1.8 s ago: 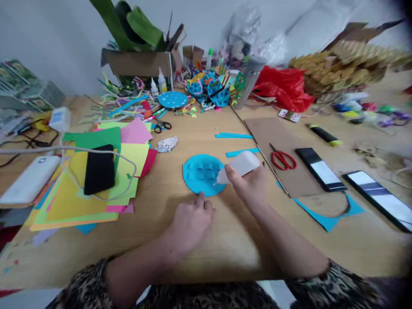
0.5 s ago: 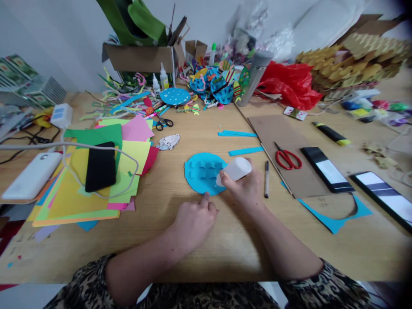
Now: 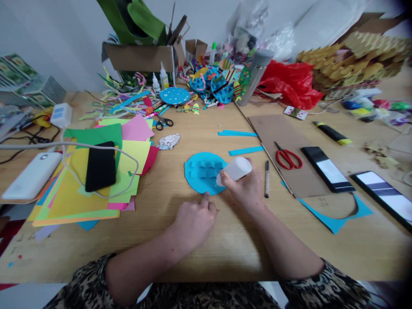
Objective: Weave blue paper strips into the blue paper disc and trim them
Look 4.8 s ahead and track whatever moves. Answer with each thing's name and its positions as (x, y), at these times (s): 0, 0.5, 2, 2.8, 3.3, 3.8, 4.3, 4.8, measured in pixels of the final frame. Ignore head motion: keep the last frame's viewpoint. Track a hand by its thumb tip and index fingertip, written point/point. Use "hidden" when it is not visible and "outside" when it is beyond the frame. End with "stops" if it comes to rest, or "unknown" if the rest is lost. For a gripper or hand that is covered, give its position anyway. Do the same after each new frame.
white glue bottle: (234, 170) (235, 170) (220, 169) (222, 170) (241, 163) (227, 168) (224, 169) (244, 164)
right hand: (220, 172)/(234, 170) (219, 172)/(234, 170) (206, 172)/(221, 170) (207, 172)/(222, 171) (240, 154)/(243, 164) (213, 168)/(224, 169) (212, 170)/(224, 169) (245, 152)/(247, 166)

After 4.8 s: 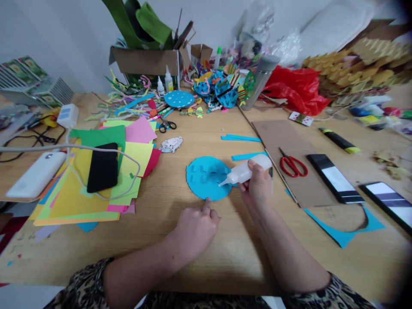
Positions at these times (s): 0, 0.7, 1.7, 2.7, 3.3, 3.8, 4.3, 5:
white glue bottle: (247, 170) (228, 175) (257, 164) (226, 141) (259, 176) (244, 200) (250, 166) (238, 177)
left hand: (215, 217)/(209, 219) (211, 218)/(209, 218) (213, 217)/(208, 218) (218, 231)/(212, 228) (169, 169)/(175, 168) (191, 154)/(190, 154) (206, 202)/(201, 206) (209, 211)/(208, 202)
right hand: (248, 158)/(250, 172) (217, 173)/(227, 176) (267, 150)/(266, 161) (229, 125)/(228, 135) (263, 163)/(256, 168) (247, 183)/(239, 187) (252, 156)/(250, 164) (224, 178)/(235, 174)

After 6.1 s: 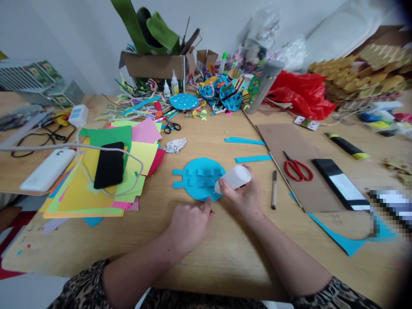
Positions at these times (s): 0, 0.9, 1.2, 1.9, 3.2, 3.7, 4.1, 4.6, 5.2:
white glue bottle: (234, 179) (234, 179) (234, 179) (234, 178) (235, 178) (242, 173) (226, 173) (219, 176) (218, 177)
left hand: (211, 213)/(210, 198) (210, 215)/(209, 198) (210, 215)/(209, 199) (209, 215)/(209, 199) (209, 216)/(210, 199) (208, 215)/(205, 200) (208, 214)/(202, 204) stops
right hand: (218, 181)/(233, 180) (217, 180)/(233, 179) (217, 180)/(231, 178) (217, 180)/(232, 176) (219, 178)/(233, 175) (235, 166)/(239, 175) (213, 171)/(223, 173) (205, 177)/(219, 176) (202, 179)/(217, 178)

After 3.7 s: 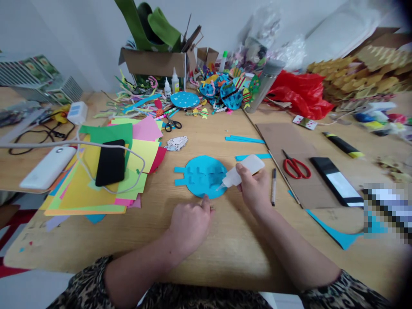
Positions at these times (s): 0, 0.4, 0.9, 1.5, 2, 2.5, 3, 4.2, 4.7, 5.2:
white glue bottle: (243, 170) (228, 170) (221, 173) (219, 174) (219, 175) (224, 171) (221, 172) hidden hidden hidden
left hand: (210, 212)/(206, 197) (209, 210)/(204, 201) (209, 210)/(203, 199) (209, 211)/(203, 200) (209, 211)/(204, 200) (209, 211)/(203, 199) (209, 212)/(203, 200) (207, 212)/(203, 211) stops
right hand: (236, 163)/(240, 173) (215, 168)/(225, 170) (207, 175)/(220, 173) (204, 176)/(219, 176) (204, 176)/(218, 175) (210, 170)/(221, 170) (207, 172)/(218, 171) unknown

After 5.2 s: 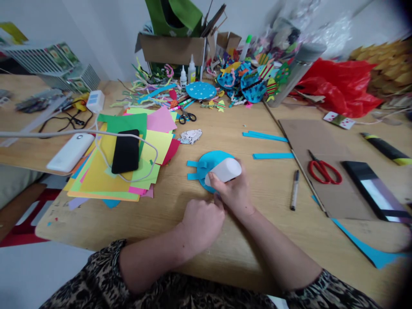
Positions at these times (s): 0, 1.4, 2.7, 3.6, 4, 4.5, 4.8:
white glue bottle: hidden (270, 181) (265, 180) (267, 178) (266, 177) (266, 177) (285, 173)
left hand: (221, 209)/(215, 209) (222, 210)/(224, 193) stops

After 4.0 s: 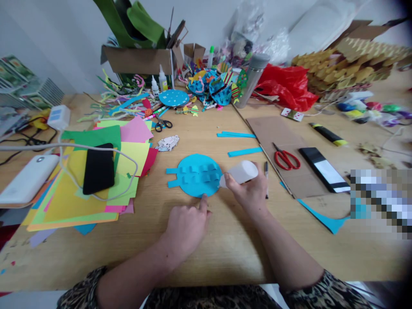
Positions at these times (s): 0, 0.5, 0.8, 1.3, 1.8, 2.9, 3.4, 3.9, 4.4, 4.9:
white glue bottle: (240, 173) (240, 173) (255, 167) (250, 168) (245, 172) (220, 140) (206, 142) stops
blue paper strip: (238, 134) (238, 134) (238, 134) (238, 134) (238, 134) (238, 134) (238, 134) (238, 134) (235, 131) (244, 124)
right hand: (223, 175)/(238, 174) (224, 173)/(240, 172) (256, 157)/(257, 167) (248, 160)/(249, 168) (238, 167)/(243, 169) (227, 139)/(229, 140) (206, 146)/(213, 141) (233, 129)/(231, 130) (235, 135)/(234, 135) (233, 125)/(238, 127)

